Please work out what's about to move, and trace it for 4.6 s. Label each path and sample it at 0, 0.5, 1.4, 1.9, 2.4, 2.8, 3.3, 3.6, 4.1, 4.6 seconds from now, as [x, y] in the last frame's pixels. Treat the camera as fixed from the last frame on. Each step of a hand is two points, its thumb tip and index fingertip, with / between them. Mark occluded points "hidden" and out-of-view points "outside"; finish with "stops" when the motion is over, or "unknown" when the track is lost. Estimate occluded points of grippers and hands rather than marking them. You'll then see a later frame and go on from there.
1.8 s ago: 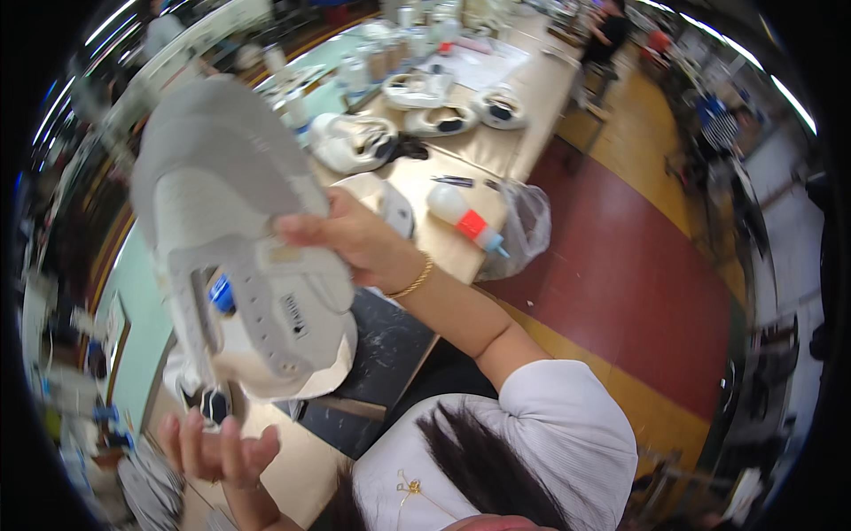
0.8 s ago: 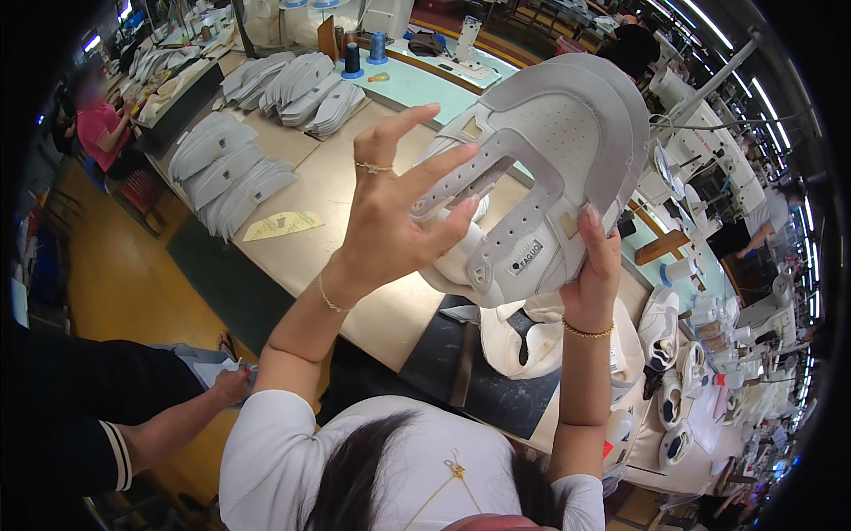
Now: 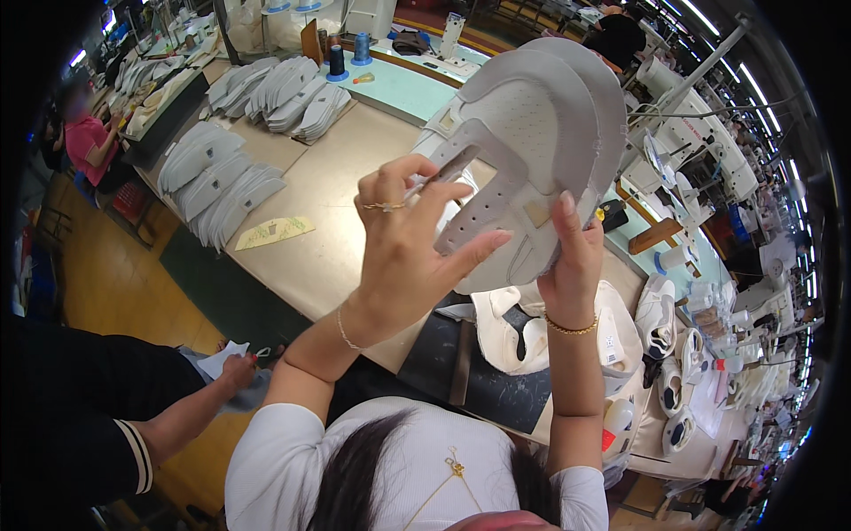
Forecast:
flat grey and white shoe upper panel: [529, 159] [478, 157] [325, 141] [165, 226] [155, 241] [159, 256] [335, 325] stops
white shoe upper with grey toe: [445, 133] [604, 127] hidden hidden hidden hidden hidden hidden hidden hidden
cream-lined shoe upper: [512, 329] [512, 329] [512, 329] [512, 329] [512, 329] [512, 329] [512, 329] [511, 309] [511, 312] [505, 316]
clear plastic bottle with blue label: [534, 215] [534, 215] [534, 215] [534, 215] [534, 215] [534, 215] [534, 215] [534, 215] [530, 215] [662, 291]
left hand: [492, 236]/[465, 196] [377, 237]/[356, 223] [401, 196]/[386, 188] [235, 206]/[217, 213] [175, 242]/[167, 259] [187, 249]/[158, 251] [449, 290]/[446, 267] [530, 315]/[531, 301] [547, 323]/[548, 318] [542, 311]/[542, 313]
right hand: [569, 199]/[547, 175] [676, 195]/[642, 146] [498, 164]/[467, 196] [524, 246]/[507, 224] [513, 261]/[495, 247] [559, 254]/[542, 244] [589, 318]/[593, 304] [581, 292]/[584, 281] [527, 238]/[546, 206] [647, 296]/[663, 281]

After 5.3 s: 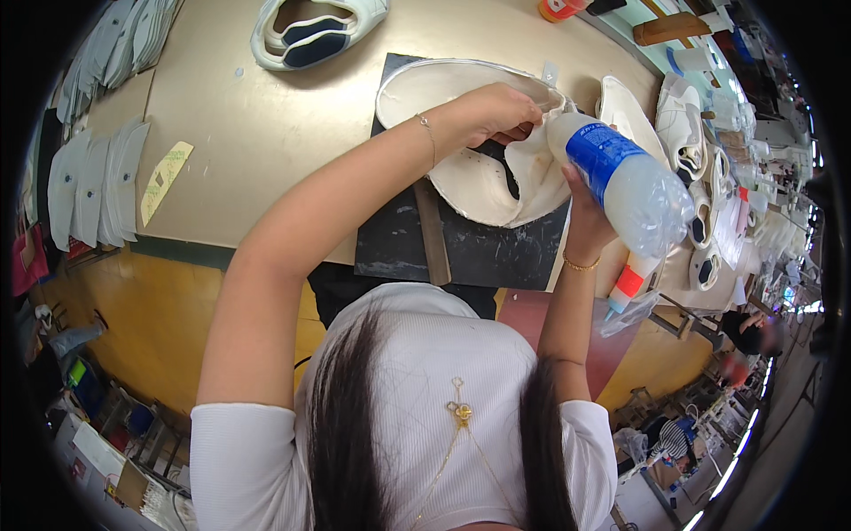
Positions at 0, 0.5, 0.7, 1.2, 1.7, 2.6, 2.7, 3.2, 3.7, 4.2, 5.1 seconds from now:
clear plastic bottle with blue label: [614, 179] [610, 179] [652, 195] [624, 159] [654, 175] [637, 173] [648, 173] [628, 153] [620, 139] [644, 173] [606, 137]
left hand: [541, 116]/[543, 126] [540, 109]/[546, 118] [541, 106]/[546, 115] [541, 109]/[546, 117] [542, 109]/[552, 109] [538, 117]/[549, 114] [539, 117]/[549, 115] [531, 103]/[543, 103] [524, 99]/[539, 100] [549, 88]/[544, 97] [530, 78]/[537, 92]
right hand: [548, 163]/[622, 137] [548, 177]/[629, 145] [585, 192]/[667, 170] [569, 155]/[639, 138] [597, 159]/[674, 156] [587, 157]/[657, 146] [592, 158]/[664, 150] [567, 145]/[640, 130] [562, 139]/[634, 123] [587, 169]/[663, 150] [556, 145]/[622, 119]

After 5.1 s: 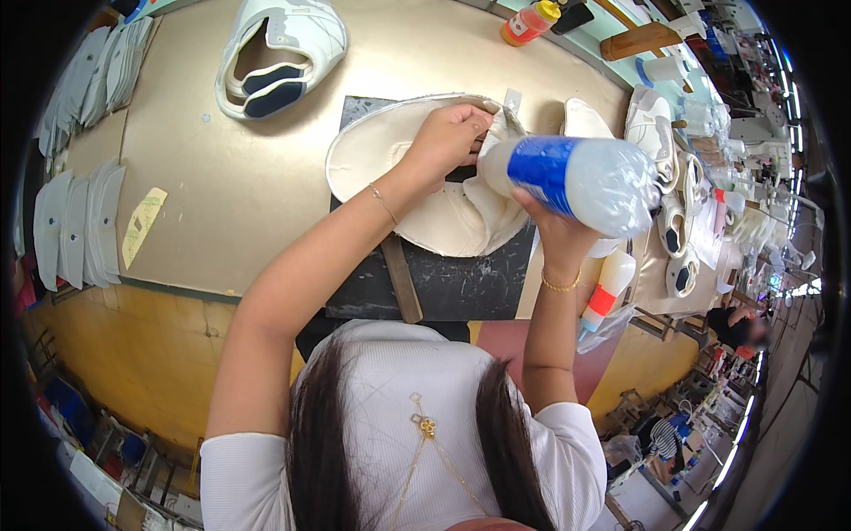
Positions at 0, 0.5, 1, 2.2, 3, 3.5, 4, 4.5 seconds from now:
clear plastic bottle with blue label: [565, 177] [607, 216] [564, 176] [563, 154] [568, 144] [574, 155] [588, 190] [576, 141]
left hand: [490, 115]/[498, 128] [490, 153]/[486, 158] [478, 139]/[478, 145] [482, 122]/[482, 127] [483, 118]/[485, 125] [484, 124]/[488, 130] [487, 130]/[490, 130] [486, 117]/[487, 127]
right hand: [514, 187]/[584, 154] [546, 219]/[627, 185] [499, 186]/[552, 154] [499, 158]/[567, 115] [506, 163]/[566, 111] [513, 170]/[573, 124] [521, 194]/[597, 143] [521, 156]/[575, 112]

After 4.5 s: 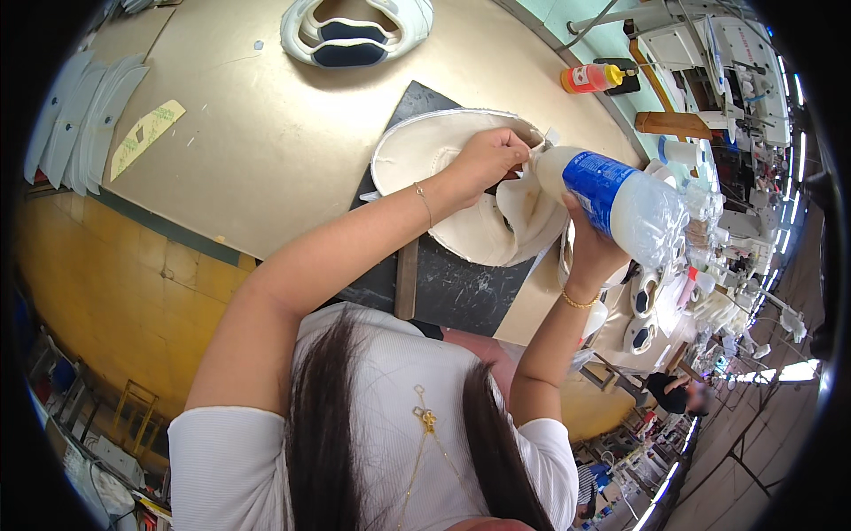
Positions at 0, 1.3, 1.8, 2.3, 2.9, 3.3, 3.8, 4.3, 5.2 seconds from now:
cream-lined shoe upper: [468, 185] [454, 179] [456, 179] [454, 174] [453, 174] [454, 174] [478, 178] [451, 160] [187, 57]
clear plastic bottle with blue label: [608, 199] [589, 212] [587, 213] [600, 194] [575, 187] [575, 188] [656, 358] [614, 362] [612, 137]
left hand: [531, 149]/[528, 158] [517, 154]/[516, 164] [518, 151]/[516, 161] [513, 157]/[511, 161] [513, 156]/[512, 157] [513, 154]/[513, 156] [511, 137]/[496, 109] [483, 104]/[476, 92] [133, 71]/[139, 69]
right hand: [558, 196]/[615, 175] [541, 213]/[596, 197] [541, 222]/[595, 200] [548, 193]/[592, 181] [536, 198]/[580, 182] [536, 206]/[577, 187] [658, 404]/[673, 319] [621, 391]/[626, 341] [588, 135]/[614, 141]

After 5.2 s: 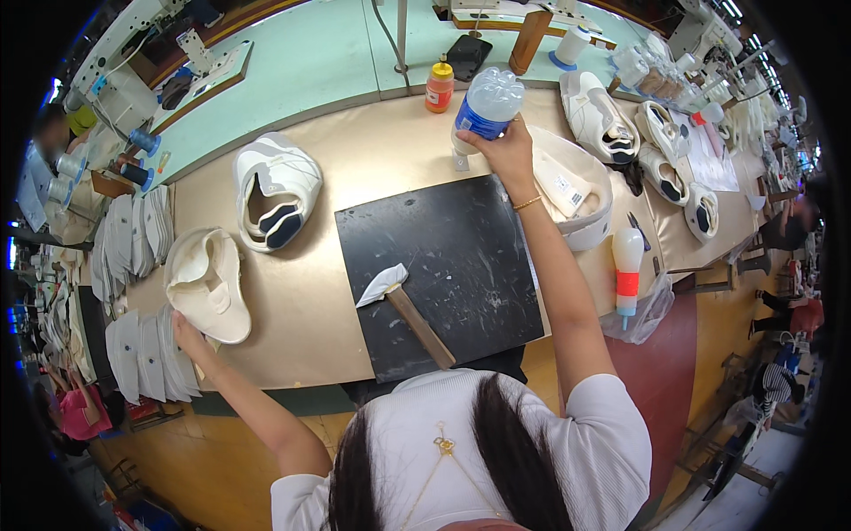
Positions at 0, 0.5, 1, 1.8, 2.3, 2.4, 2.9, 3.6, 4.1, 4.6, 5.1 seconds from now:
clear plastic bottle with blue label: [484, 113] [469, 113] [502, 63] [509, 71] [525, 79] stops
white shoe upper with navy heel: [662, 177] [662, 177] [662, 177] [662, 177] [662, 177] [662, 177] [662, 177] [684, 178] [687, 169] [591, 151] [474, 216]
left hand: [176, 307]/[180, 305] [155, 312]/[139, 322] [241, 275]/[212, 264] [363, 274]/[374, 278] [414, 276]/[407, 253] [434, 282]/[428, 250] [435, 291]/[433, 273] [436, 287]/[434, 271] [442, 286]/[442, 270] [436, 282]/[433, 263] [395, 262]/[410, 219]
right hand: [462, 133]/[493, 112] [449, 135]/[481, 115] [541, 71]/[506, 58] [533, 94]/[502, 71] [566, 154]/[539, 146] [615, 163]/[596, 157] [695, 199]/[702, 200] [684, 169]/[691, 171] [754, 221]/[739, 212] [700, 183]/[648, 145] [549, 196]/[490, 191]

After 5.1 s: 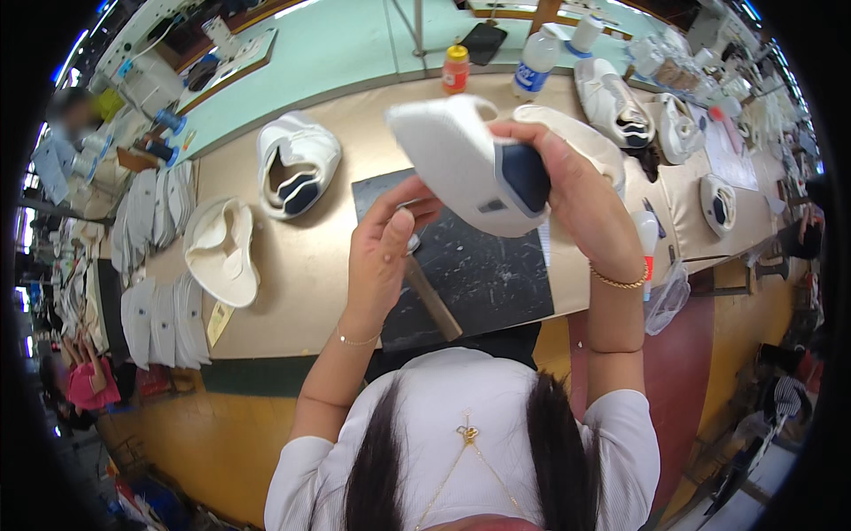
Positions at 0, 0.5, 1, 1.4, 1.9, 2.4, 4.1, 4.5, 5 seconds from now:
white shoe upper with navy heel: [472, 162] [430, 217] [412, 198] [426, 178] [426, 196] [391, 250] [440, 201] [402, 222] [407, 227]
left hand: [401, 212]/[419, 179] [383, 230]/[414, 203] [420, 232]/[430, 202] [339, 225]/[396, 191] [316, 215]/[384, 188] [309, 243]/[339, 213] [388, 131]/[377, 57] [408, 142]/[399, 128] [387, 150]/[378, 136]
right hand: [544, 145]/[491, 147] [515, 267]/[560, 165] [492, 238]/[511, 179] [479, 292]/[546, 197] [471, 276]/[480, 256] [470, 334]/[459, 334] [534, 219]/[486, 231] [523, 238]/[472, 260] [530, 232]/[469, 263]

